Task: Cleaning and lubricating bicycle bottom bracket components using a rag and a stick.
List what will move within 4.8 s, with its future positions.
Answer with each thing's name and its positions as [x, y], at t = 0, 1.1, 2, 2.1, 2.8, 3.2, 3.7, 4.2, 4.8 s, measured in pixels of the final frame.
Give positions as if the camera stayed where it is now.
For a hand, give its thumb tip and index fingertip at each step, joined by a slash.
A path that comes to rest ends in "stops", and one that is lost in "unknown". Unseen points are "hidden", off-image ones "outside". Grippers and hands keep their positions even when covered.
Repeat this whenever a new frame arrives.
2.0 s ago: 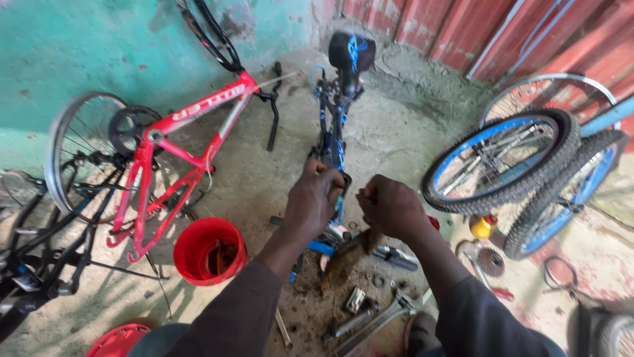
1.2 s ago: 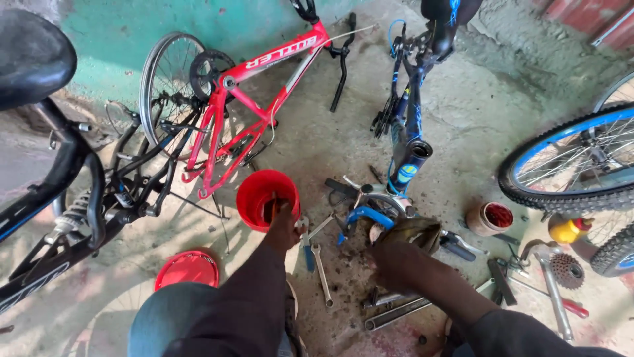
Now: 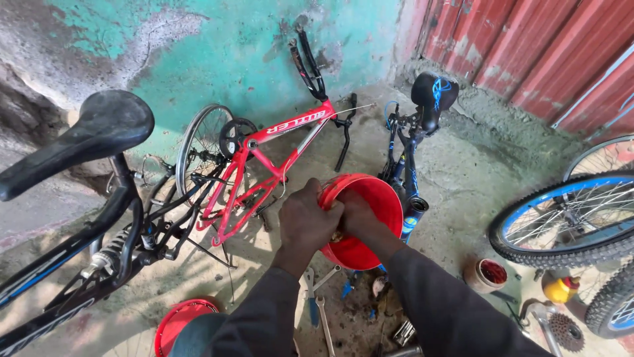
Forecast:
red plastic bucket: [363, 222] [360, 195] [275, 244] [271, 249] [266, 252] stops
yellow toothbrush: hidden [417, 206] [444, 197] [440, 200] [452, 196] [454, 201] [426, 205] [432, 206] [419, 204]
left hand: [335, 203]/[322, 204] [323, 189]/[314, 198] [274, 246]/[274, 264] [278, 284]/[276, 282] [290, 266]/[286, 265] [330, 217]/[328, 216] [422, 201]/[427, 205] [441, 217]/[434, 216] [431, 216]/[416, 211]
right hand: [337, 212]/[335, 202] [449, 202]/[446, 200] [461, 196]/[464, 200] [460, 200]/[462, 206] [472, 197]/[473, 201] [473, 198]/[476, 204] [453, 206]/[455, 220] [435, 191]/[428, 192] [424, 183]/[418, 185]

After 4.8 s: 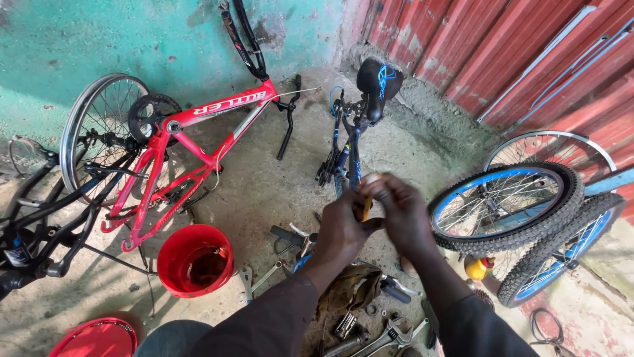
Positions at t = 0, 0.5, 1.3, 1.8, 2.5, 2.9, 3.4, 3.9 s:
yellow toothbrush: [368, 206] [402, 186] [410, 194] [405, 212] [381, 205] [378, 202] [376, 202] [420, 197]
left hand: [378, 215]/[363, 210] [362, 225]/[342, 206] [359, 224]/[341, 212] [358, 225]/[339, 212] [360, 229]/[342, 219] [358, 228]/[338, 217] [362, 221]/[341, 208] [359, 224]/[342, 213]
right hand: [374, 183]/[366, 185] [365, 196]/[365, 195] [369, 198]/[369, 200] [371, 203]/[362, 199] [364, 214]/[368, 197] [358, 217]/[365, 196] [358, 208]/[368, 196] [376, 198]/[374, 195]

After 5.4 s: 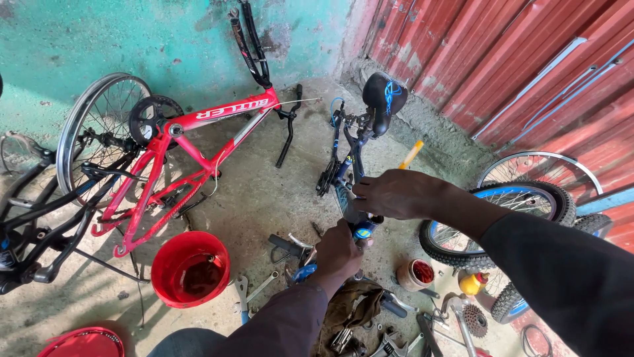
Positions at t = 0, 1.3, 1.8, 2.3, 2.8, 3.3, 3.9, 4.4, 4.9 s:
yellow toothbrush: [399, 173] [442, 200] [436, 197] [402, 206] [378, 207] [418, 220] [326, 328] [223, 278] [223, 278]
left hand: [365, 235]/[346, 232] [369, 233]/[349, 222] [370, 235]/[349, 225] [369, 233]/[349, 225] [372, 234]/[350, 226] [362, 239]/[343, 227] [288, 251]/[272, 246] [321, 250]/[320, 256] [341, 315]/[338, 292]
right hand: [373, 204]/[369, 202] [389, 214]/[394, 219] [393, 210]/[402, 216] [404, 210]/[400, 209] [386, 213]/[370, 204] [414, 225]/[407, 219] [322, 329]/[318, 336] [315, 296]/[312, 296] [369, 297]/[366, 295]

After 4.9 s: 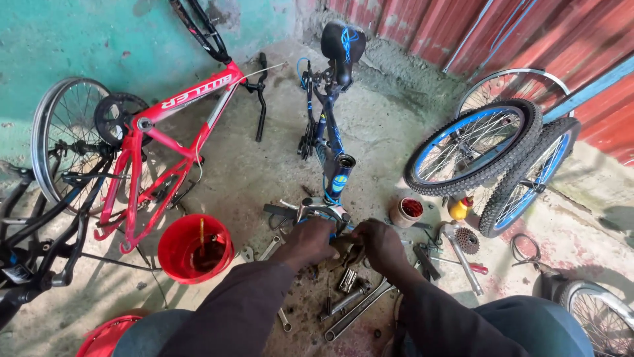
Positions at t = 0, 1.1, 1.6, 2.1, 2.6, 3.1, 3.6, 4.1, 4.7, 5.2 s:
dirty brown rag: [347, 248] [338, 252] [334, 243] [326, 247] [325, 249] [360, 236] [361, 187] [370, 197] [340, 180] [334, 181]
black and blue bicycle frame with saddle: [330, 114] [330, 114] [325, 120] [311, 120] [313, 119] stops
blue fork and handlebar assembly: [322, 212] [328, 222] [317, 230] [307, 230] stops
left hand: [333, 256]/[328, 238] [318, 214]/[315, 198] [304, 221]/[299, 208] [290, 224]/[286, 216] [321, 184]/[303, 159] [319, 181]/[309, 157] [323, 184]/[310, 162] [316, 184]/[311, 163] stops
right hand: [357, 236]/[354, 236] [346, 239]/[349, 239] [338, 236]/[339, 234] [326, 238]/[327, 235] [325, 238]/[329, 236] [376, 176]/[369, 187] [371, 152]/[357, 171] [352, 157]/[354, 163] [344, 157]/[341, 160] [317, 159]/[320, 161]

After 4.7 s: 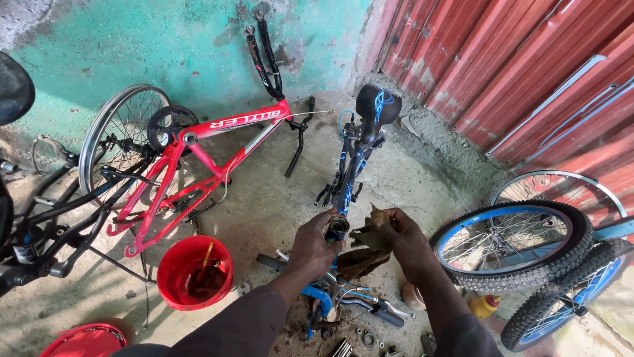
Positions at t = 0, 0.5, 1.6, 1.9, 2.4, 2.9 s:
dirty brown rag: [367, 246] [361, 247] [358, 242] [366, 242] [360, 251] [347, 238]
right hand: [377, 222]/[372, 224] [349, 219]/[351, 220] [366, 208]/[357, 212] [364, 210]/[357, 209] [357, 213]/[352, 208] [350, 213]/[346, 212]

